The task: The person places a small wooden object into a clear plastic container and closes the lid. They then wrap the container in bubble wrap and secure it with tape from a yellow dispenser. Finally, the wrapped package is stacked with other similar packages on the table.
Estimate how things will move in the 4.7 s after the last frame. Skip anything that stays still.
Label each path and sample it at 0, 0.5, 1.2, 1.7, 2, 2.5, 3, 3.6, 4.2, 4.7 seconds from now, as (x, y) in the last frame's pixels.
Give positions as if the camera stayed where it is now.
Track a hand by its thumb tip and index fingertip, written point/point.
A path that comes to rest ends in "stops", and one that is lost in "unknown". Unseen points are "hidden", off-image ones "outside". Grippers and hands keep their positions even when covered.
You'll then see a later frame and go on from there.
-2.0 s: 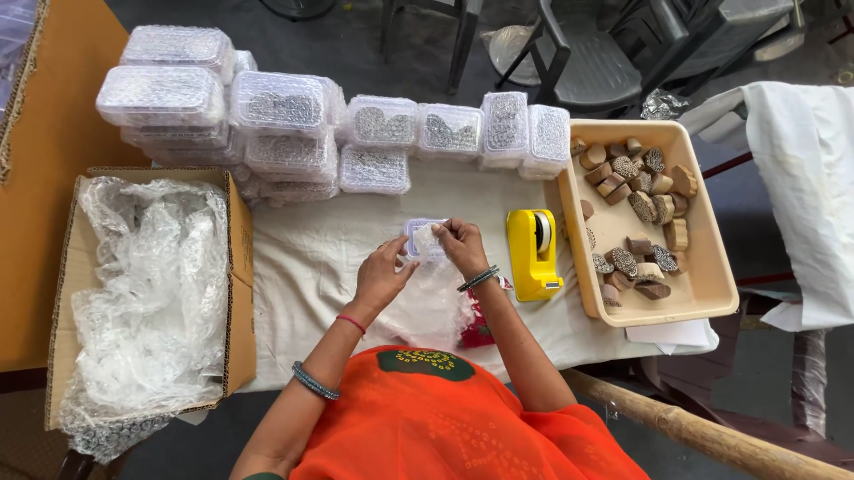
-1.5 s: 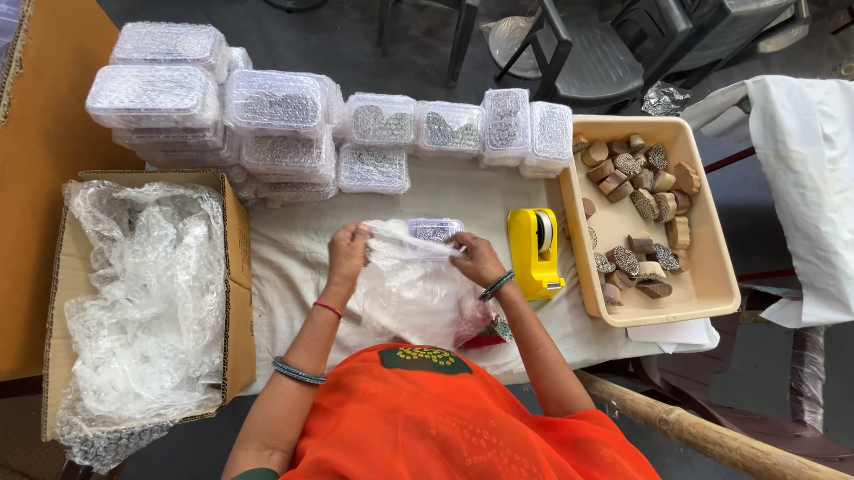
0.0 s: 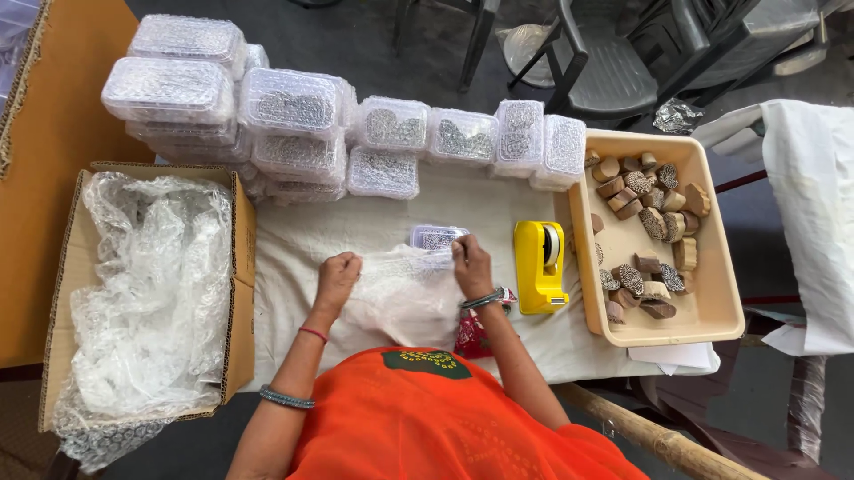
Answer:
bubble wrap sheet: (400, 291) (395, 295) (406, 283) (428, 260) (429, 258) (426, 256) (434, 252) (432, 249) (433, 252) (425, 259)
left hand: (361, 260)/(359, 274) (368, 259)/(371, 269) (381, 232)/(375, 225) (375, 225)/(369, 221) (372, 226)/(366, 224) (382, 226)/(376, 214) (434, 268)/(424, 216) (423, 274)/(428, 218) (408, 271)/(415, 224) (402, 241)/(398, 244)
right hand: (452, 244)/(455, 248) (414, 277)/(420, 265) (456, 275)/(458, 262) (483, 223)/(488, 215) (483, 217)/(498, 207) (444, 229)/(443, 212) (461, 204)/(467, 191) (442, 269)/(450, 218) (451, 278)/(455, 217) (472, 234)/(468, 254)

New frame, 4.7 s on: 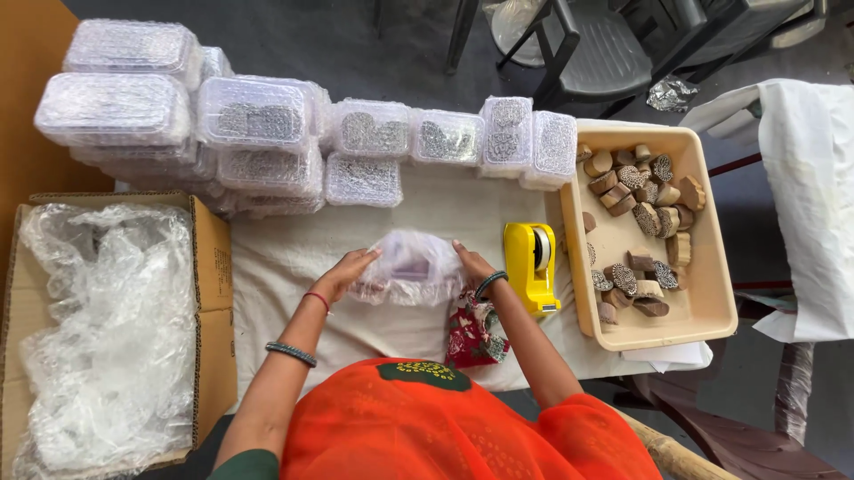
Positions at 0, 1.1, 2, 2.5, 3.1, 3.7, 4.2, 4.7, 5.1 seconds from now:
bubble wrap sheet: (408, 268) (383, 265) (409, 270) (402, 264) stops
left hand: (382, 254)/(380, 254) (350, 269)/(334, 250) (364, 275)/(377, 264) (403, 295)/(387, 260) (385, 265)/(382, 259) (377, 256)/(370, 261) (382, 261)/(375, 242) (392, 275)/(392, 257) (374, 255)/(380, 241)
right hand: (457, 241)/(453, 258) (416, 280)/(432, 249) (454, 266)/(446, 263) (436, 294)/(441, 267) (421, 254)/(424, 249) (419, 252)/(426, 249) (418, 254)/(424, 237) (419, 254)/(423, 251) (418, 255)/(424, 251)

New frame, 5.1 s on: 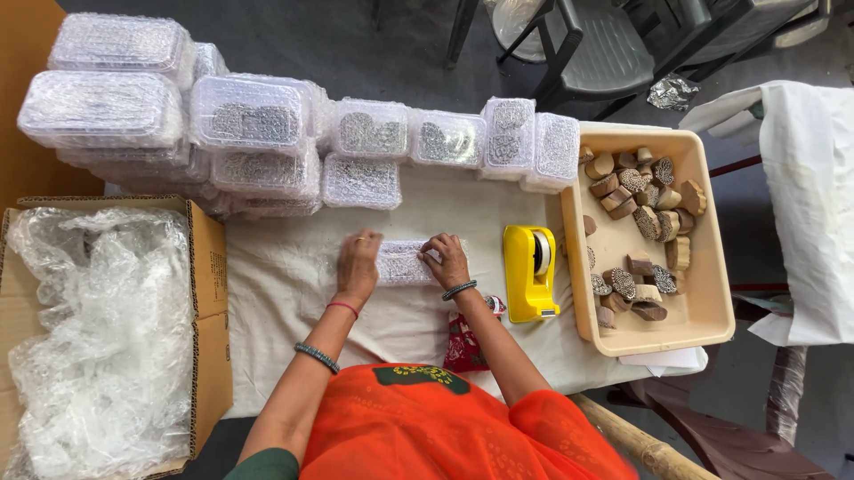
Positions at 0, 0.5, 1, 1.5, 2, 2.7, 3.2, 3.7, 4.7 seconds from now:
bubble wrap sheet: (400, 263) (393, 263) (392, 263) (395, 262) (387, 265) (392, 263) (378, 261) (391, 259) (400, 258)
left hand: (374, 254)/(381, 240) (398, 299)/(397, 266) (347, 273)/(345, 247) (363, 262)/(372, 242) (338, 252)/(337, 247) (377, 280)/(372, 260) (406, 279)/(403, 256) (393, 280)/(401, 258) (393, 264)/(397, 251)
right hand: (419, 254)/(424, 251) (418, 255)/(424, 251) (418, 255)/(424, 251) (419, 255)/(425, 251) (420, 255)/(425, 251) (419, 253)/(425, 250) (417, 252)/(422, 249) (421, 247)/(424, 242) (467, 276)/(469, 267)

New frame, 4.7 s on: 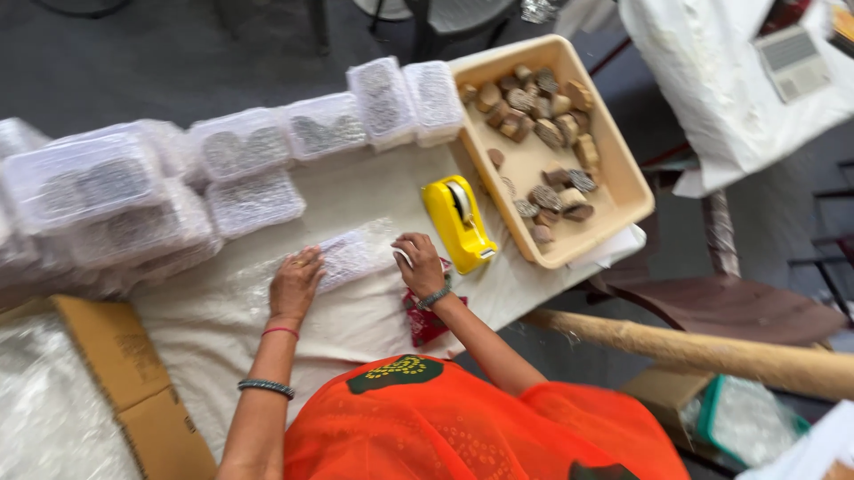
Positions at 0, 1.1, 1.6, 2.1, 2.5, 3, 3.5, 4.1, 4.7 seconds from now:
bubble wrap sheet: (328, 264) (327, 264) (325, 264) (326, 265) (323, 271) (320, 275) (319, 275) (320, 270) (311, 274)
strip of clear tape: hidden (489, 244) (492, 260) (496, 266) (346, 259) (331, 259) (330, 262) hidden hidden
left hand: (323, 272)/(323, 259) (326, 270)/(326, 258) (323, 271)/(323, 259) (326, 272)/(325, 258) (326, 274)/(326, 262) (326, 276)/(327, 264) (325, 276)/(325, 256) (323, 269)/(322, 253) (362, 285)/(359, 259)
right hand: (396, 255)/(395, 246) (493, 232)/(493, 236) (493, 263)/(495, 268) (495, 272)/(500, 280) (346, 255)/(352, 258) (333, 256)/(343, 255) (332, 259)/(355, 257) (381, 274)/(380, 256) (365, 243)/(349, 221)

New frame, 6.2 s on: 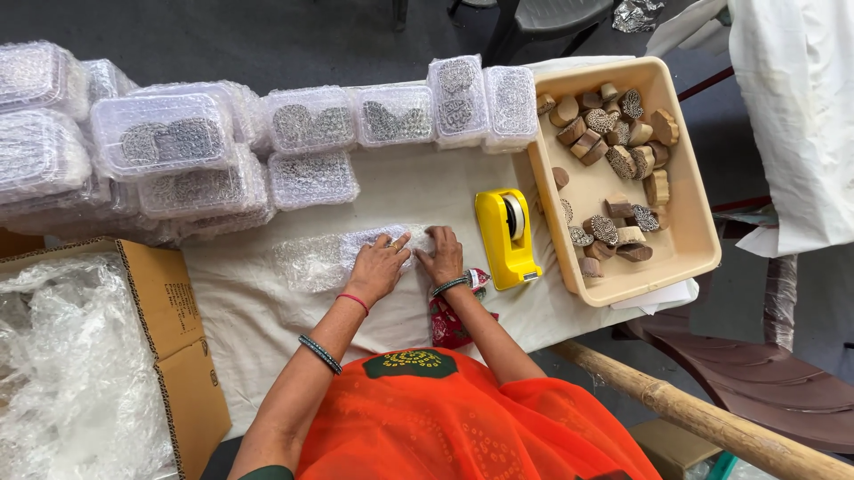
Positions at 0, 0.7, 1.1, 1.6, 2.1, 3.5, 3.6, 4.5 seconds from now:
left hand: (400, 272)/(404, 254) (397, 273)/(403, 255) (394, 270)/(405, 253) (385, 274)/(399, 248) (381, 264)/(392, 237) (391, 293)/(400, 261) (397, 299)/(406, 267) (396, 286)/(399, 252)
right hand: (415, 252)/(425, 232) (419, 239)/(424, 229) (422, 235)/(424, 226) (418, 241)/(412, 232) (393, 281)/(391, 247) (403, 251)/(392, 236) (404, 250)/(393, 237) (396, 241)/(393, 237)

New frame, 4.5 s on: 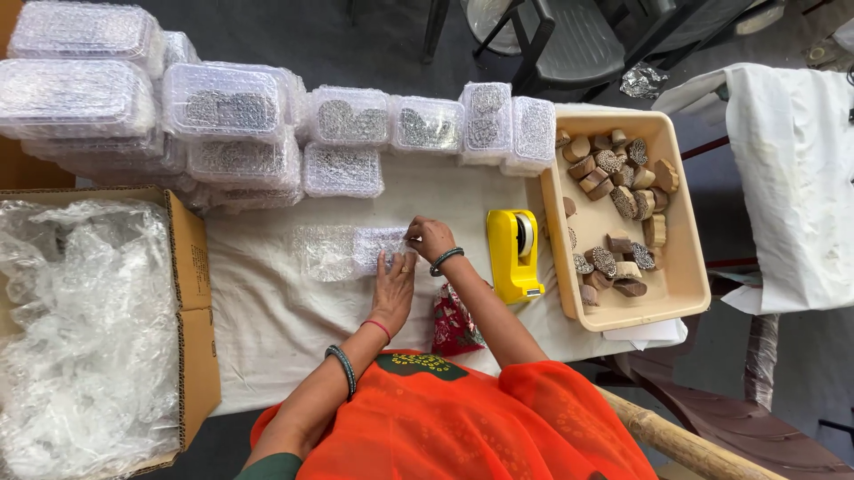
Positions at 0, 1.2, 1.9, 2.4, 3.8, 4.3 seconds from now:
strip of clear tape: hidden (534, 283) (542, 296) (537, 292) (409, 243) (414, 246)
right hand: (409, 242)/(407, 238) (535, 274)/(534, 276) (544, 297)/(544, 303) (535, 294)/(534, 297) (410, 244)/(415, 240) (408, 248)/(433, 234)

